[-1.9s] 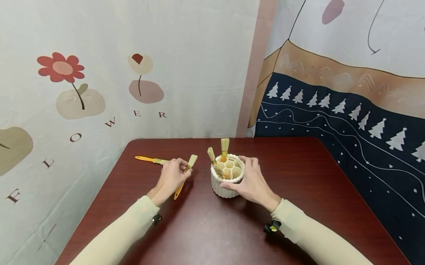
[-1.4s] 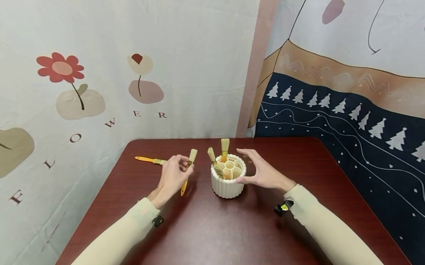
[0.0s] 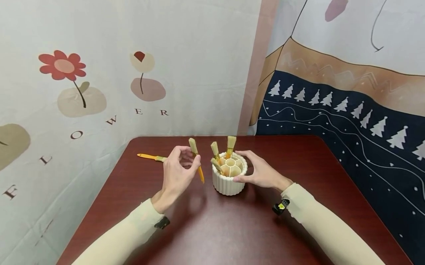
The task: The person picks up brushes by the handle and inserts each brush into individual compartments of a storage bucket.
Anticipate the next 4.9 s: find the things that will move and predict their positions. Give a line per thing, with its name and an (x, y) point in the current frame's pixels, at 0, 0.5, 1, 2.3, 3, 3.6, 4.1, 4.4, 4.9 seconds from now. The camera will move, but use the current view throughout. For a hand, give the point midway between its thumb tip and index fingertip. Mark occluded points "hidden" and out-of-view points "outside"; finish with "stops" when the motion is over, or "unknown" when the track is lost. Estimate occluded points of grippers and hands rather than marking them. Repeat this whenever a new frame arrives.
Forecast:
yellow-handled brush: (198, 160) (201, 160) (208, 161) (228, 169) (231, 171) (227, 171) stops
left hand: (190, 155) (191, 154) (195, 153) (217, 169) (217, 173) (202, 173) (174, 171) (164, 177) (163, 181)

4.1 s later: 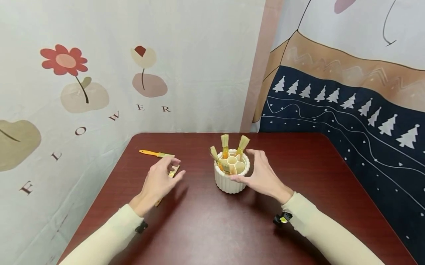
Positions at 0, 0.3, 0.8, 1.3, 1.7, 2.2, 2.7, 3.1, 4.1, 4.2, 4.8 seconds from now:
yellow-handled brush: (168, 183) (168, 183) (167, 185) (167, 185) (168, 180) (173, 173) (178, 166) (183, 164) (198, 161) (199, 161) (202, 159)
left hand: (175, 168) (166, 174) (165, 177) (165, 178) (166, 173) (171, 164) (175, 159) (179, 157) (190, 156) stops

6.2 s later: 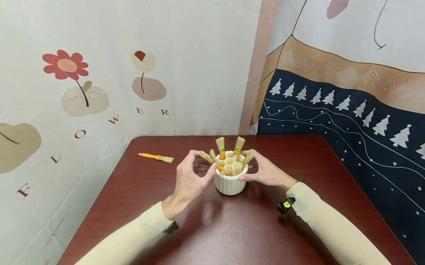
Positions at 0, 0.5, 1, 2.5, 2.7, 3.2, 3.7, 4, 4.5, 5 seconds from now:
left hand: (207, 162) (211, 165) (213, 166) (213, 168) (213, 169) (212, 170) (202, 168) (192, 164) (173, 158) (159, 157)

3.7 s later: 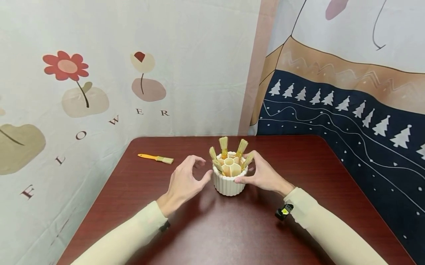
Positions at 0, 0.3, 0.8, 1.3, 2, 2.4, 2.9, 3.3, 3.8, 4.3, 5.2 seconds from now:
yellow-handled brush: (155, 158) (155, 158) (155, 158) (155, 158) (156, 159) (159, 159) (163, 154) (166, 150) (173, 151) (182, 152) (194, 156)
left hand: (201, 168) (192, 165) (173, 159) (158, 157) (155, 161) (156, 160) (160, 155) (163, 150) (171, 148) (179, 149) (188, 151)

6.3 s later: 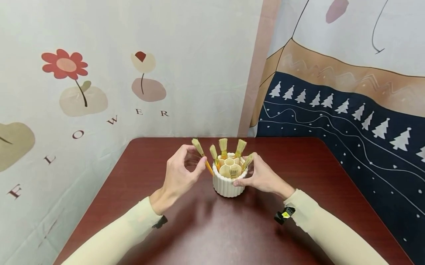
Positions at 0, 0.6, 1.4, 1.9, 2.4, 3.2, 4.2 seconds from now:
yellow-handled brush: (205, 158) (207, 158) (212, 161) (214, 162) (215, 164) stops
left hand: (197, 156) (198, 156) (204, 160) (207, 162) (209, 164) (211, 168) (212, 170)

